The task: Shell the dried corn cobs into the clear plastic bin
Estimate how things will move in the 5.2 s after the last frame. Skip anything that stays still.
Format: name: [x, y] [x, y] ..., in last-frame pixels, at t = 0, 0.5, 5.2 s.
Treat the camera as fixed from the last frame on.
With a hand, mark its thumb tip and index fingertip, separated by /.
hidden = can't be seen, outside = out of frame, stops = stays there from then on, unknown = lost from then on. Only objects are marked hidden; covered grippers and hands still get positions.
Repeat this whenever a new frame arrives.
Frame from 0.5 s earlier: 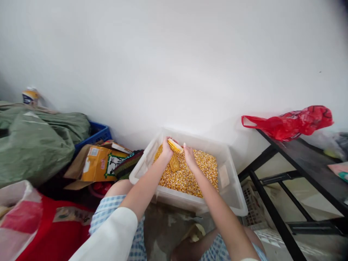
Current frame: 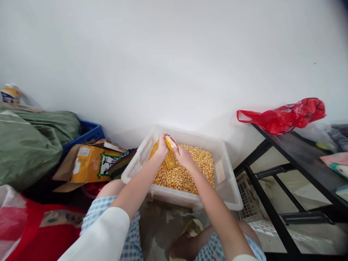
left hand: [168, 134]/[169, 136] [170, 135]/[171, 138] [173, 133]/[178, 137]
right hand: [174, 148]/[173, 147] [178, 145]/[174, 149] [180, 143]/[177, 146]

